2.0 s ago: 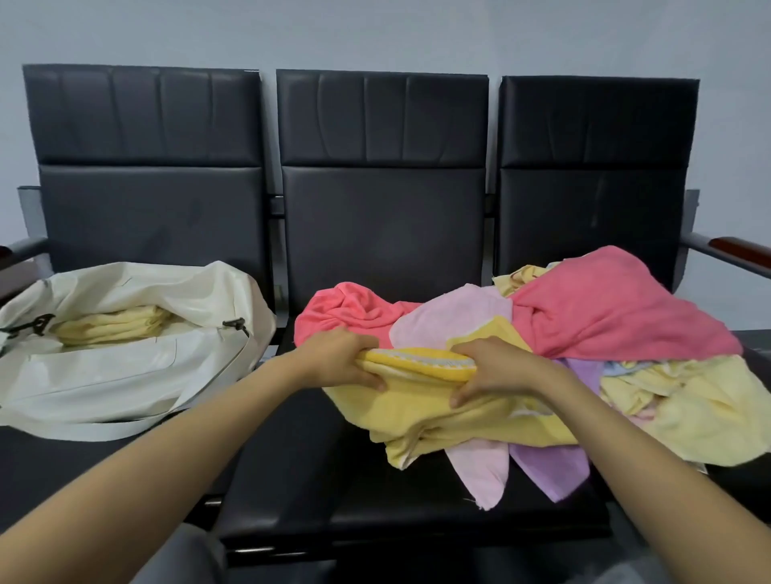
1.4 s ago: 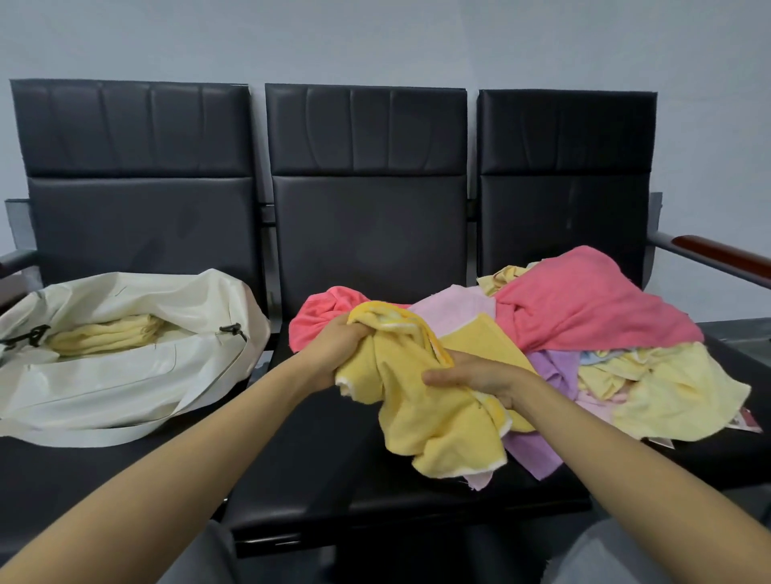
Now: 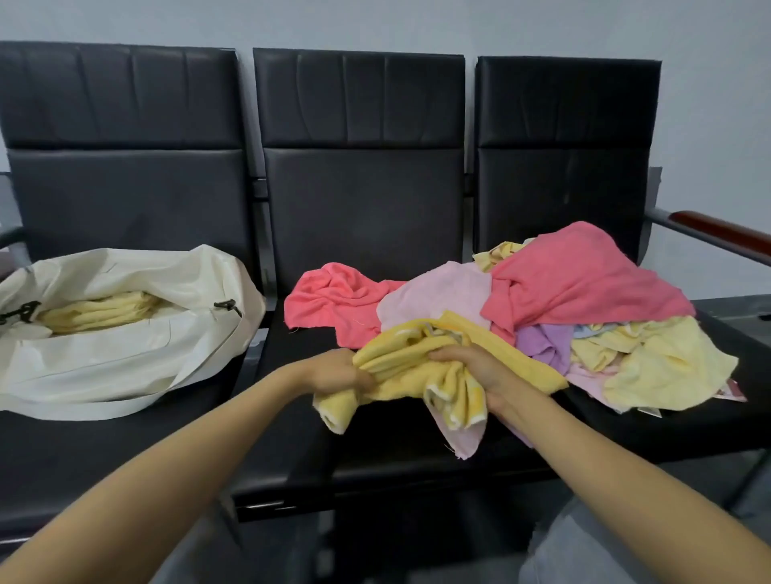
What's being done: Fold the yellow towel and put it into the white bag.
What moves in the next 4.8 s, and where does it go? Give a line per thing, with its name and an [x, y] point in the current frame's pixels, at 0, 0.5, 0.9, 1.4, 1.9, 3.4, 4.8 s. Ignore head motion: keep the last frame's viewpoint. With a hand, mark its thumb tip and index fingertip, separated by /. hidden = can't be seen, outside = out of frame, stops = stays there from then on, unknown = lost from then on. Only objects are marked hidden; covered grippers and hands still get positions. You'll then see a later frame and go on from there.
yellow towel with patterned border: [416, 367] [369, 372] [366, 357] [363, 239] [374, 351] [380, 393] [385, 411]
left hand: [370, 388]/[364, 392] [334, 342]/[355, 325] [304, 326]/[313, 320] [278, 271]/[289, 248] [312, 397]/[322, 380] [322, 385]/[317, 379] [309, 340]/[302, 331]
right hand: [420, 357]/[414, 351] [459, 338]/[447, 318] [419, 300]/[414, 293] [441, 243]/[430, 222] [432, 391]/[427, 378] [435, 374]/[436, 373] [426, 327]/[430, 322]

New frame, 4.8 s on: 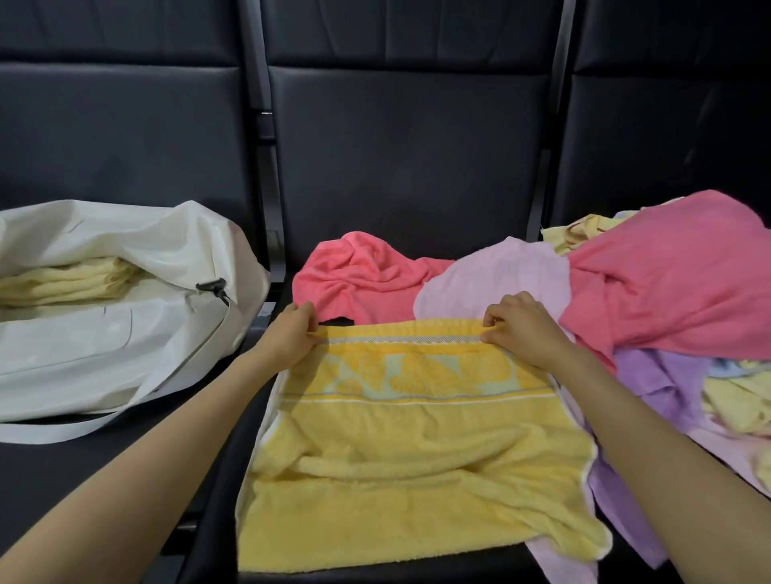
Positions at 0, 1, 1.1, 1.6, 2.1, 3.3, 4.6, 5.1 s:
yellow towel with patterned border: [416, 446] [456, 345] [466, 295] [450, 359] [395, 256] [426, 487] [410, 458] [479, 472]
left hand: [321, 338]/[311, 327] [220, 117]/[179, 137] outside/[129, 25] outside/[14, 35] [131, 71]/[131, 95] [281, 413]/[274, 424] [307, 407]/[315, 357] [508, 442]/[513, 370]
right hand: [478, 333]/[484, 327] [698, 92]/[698, 112] outside outside [679, 98]/[684, 88] [542, 393]/[540, 390] [375, 487]/[362, 421] [525, 367]/[506, 402]

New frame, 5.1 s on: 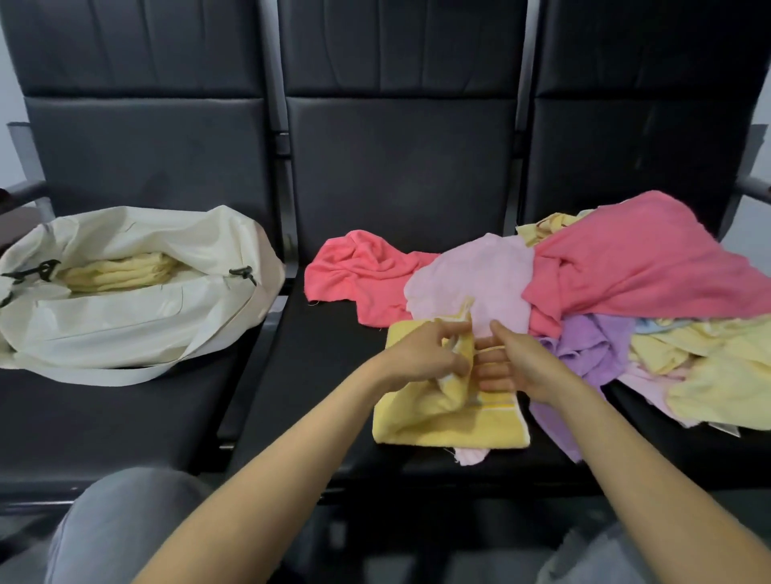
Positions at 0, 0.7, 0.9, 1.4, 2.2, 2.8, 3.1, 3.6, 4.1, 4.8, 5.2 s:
yellow towel with patterned border: [448, 397] [462, 389] [460, 389] [452, 389] [462, 297] [399, 350] [392, 328] [383, 323] [383, 309] [248, 245] [133, 240]
left hand: [465, 366]/[473, 321] [447, 386]/[434, 354] [444, 388]/[432, 352] [426, 383]/[399, 348] [439, 272]/[437, 264] [374, 388]/[373, 303] [371, 362]/[363, 284] [346, 344]/[340, 319] [348, 296]/[341, 285] [200, 261]/[214, 250] [87, 247]/[110, 239]
right hand: [486, 322]/[471, 350] [501, 385]/[507, 355] [493, 353]/[479, 323] [473, 401]/[477, 363] [514, 289]/[474, 300] [418, 366]/[423, 305] [422, 345]/[430, 294] [420, 333]/[430, 309] [418, 289]/[430, 285] [296, 242]/[285, 227] [179, 247]/[165, 237]

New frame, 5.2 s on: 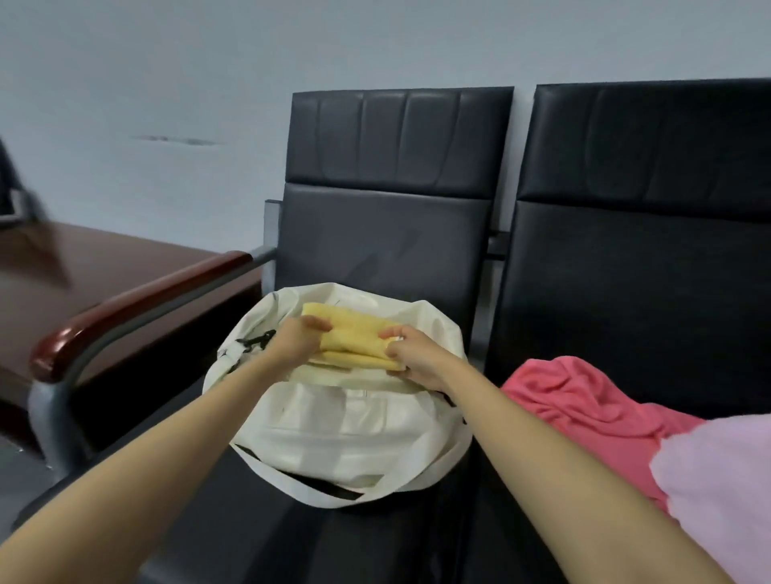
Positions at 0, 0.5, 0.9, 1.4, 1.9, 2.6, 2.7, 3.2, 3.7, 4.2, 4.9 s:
yellow towel with patterned border: [352, 337] [329, 365] [322, 365] [328, 367] [313, 361] [298, 360] [296, 358] [291, 361] [287, 360] [289, 357] [289, 344]
white shoulder bag: [343, 403] [343, 403] [343, 403] [343, 403] [343, 403] [333, 394] [332, 391] [334, 394] [335, 396] [335, 397] [325, 399]
left hand: [314, 339]/[332, 330] [294, 352]/[294, 349] [292, 376]/[284, 385] [302, 374]/[295, 386] [270, 359]/[268, 349] [247, 353]/[241, 350] [248, 348]/[239, 352] [235, 349]/[234, 347] [228, 346]/[227, 342] [256, 340]/[257, 322] [321, 350]/[333, 343]
right hand: [392, 354]/[378, 337] [342, 375]/[330, 364] [338, 376]/[328, 363] [341, 375]/[341, 373] [320, 377]/[317, 364] [299, 387]/[286, 363] [296, 384]/[287, 361] [307, 373]/[281, 342] [288, 382]/[267, 368] [293, 377]/[273, 363] [376, 352]/[363, 343]

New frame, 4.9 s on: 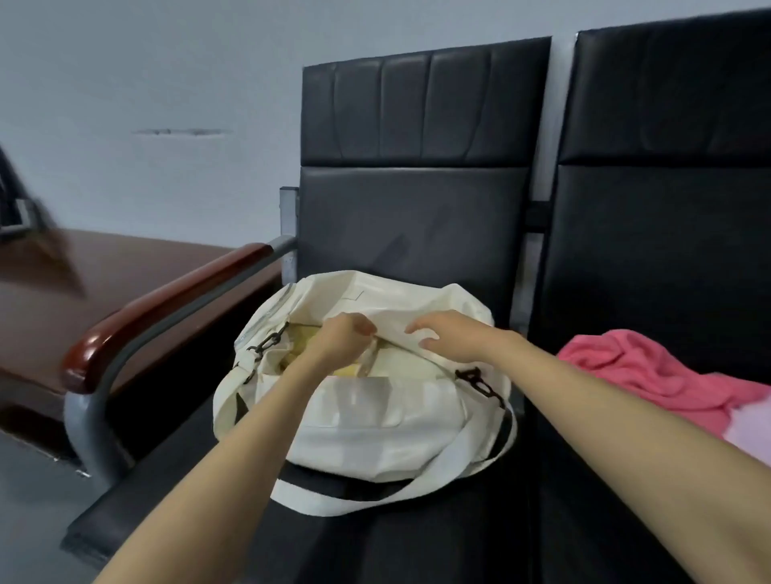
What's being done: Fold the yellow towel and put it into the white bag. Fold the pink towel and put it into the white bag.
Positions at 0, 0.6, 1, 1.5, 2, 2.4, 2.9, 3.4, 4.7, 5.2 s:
light pink towel: [753, 431] [753, 431] outside [765, 454] [757, 463] [765, 501] [715, 505] [756, 553] [733, 544] [749, 550]
white shoulder bag: [367, 391] [346, 365] stops
left hand: [364, 340]/[375, 332] outside outside outside outside outside outside/[752, 478] outside outside outside
right hand: [422, 339]/[405, 330] outside outside outside outside outside outside outside outside outside

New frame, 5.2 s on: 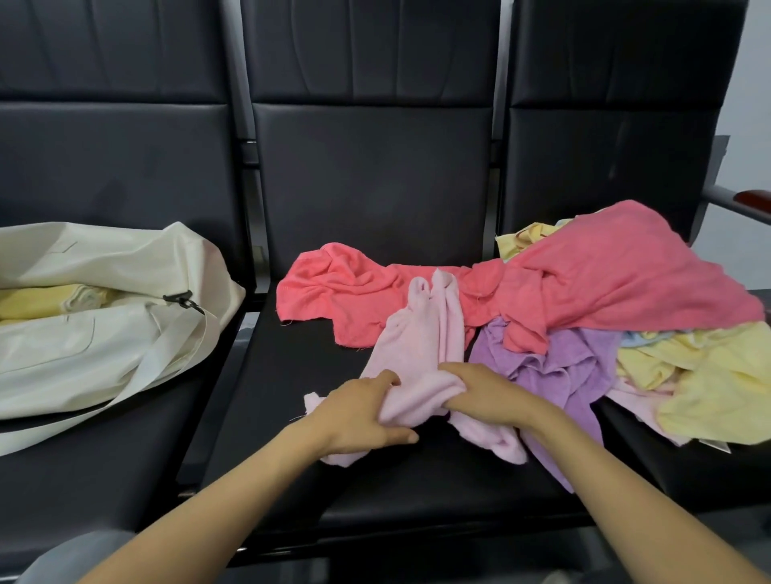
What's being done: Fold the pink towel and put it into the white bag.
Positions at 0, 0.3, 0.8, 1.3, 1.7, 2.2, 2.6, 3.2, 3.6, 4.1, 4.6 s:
light pink towel: [416, 373] [427, 373] [429, 369] [392, 403] [386, 321] [384, 401] [388, 416] [390, 410] [392, 413] [391, 415] [390, 406]
left hand: [411, 434]/[397, 393] [397, 407]/[398, 402] [395, 379]/[386, 363] [327, 364]/[353, 343] [297, 220]/[290, 209] [318, 434]/[312, 425] [356, 414]/[328, 426] [347, 358]/[335, 367] [314, 338]/[299, 344] [312, 355]/[303, 340] [316, 344]/[287, 344]
right hand: [437, 387]/[434, 379] [454, 431]/[453, 401] unknown

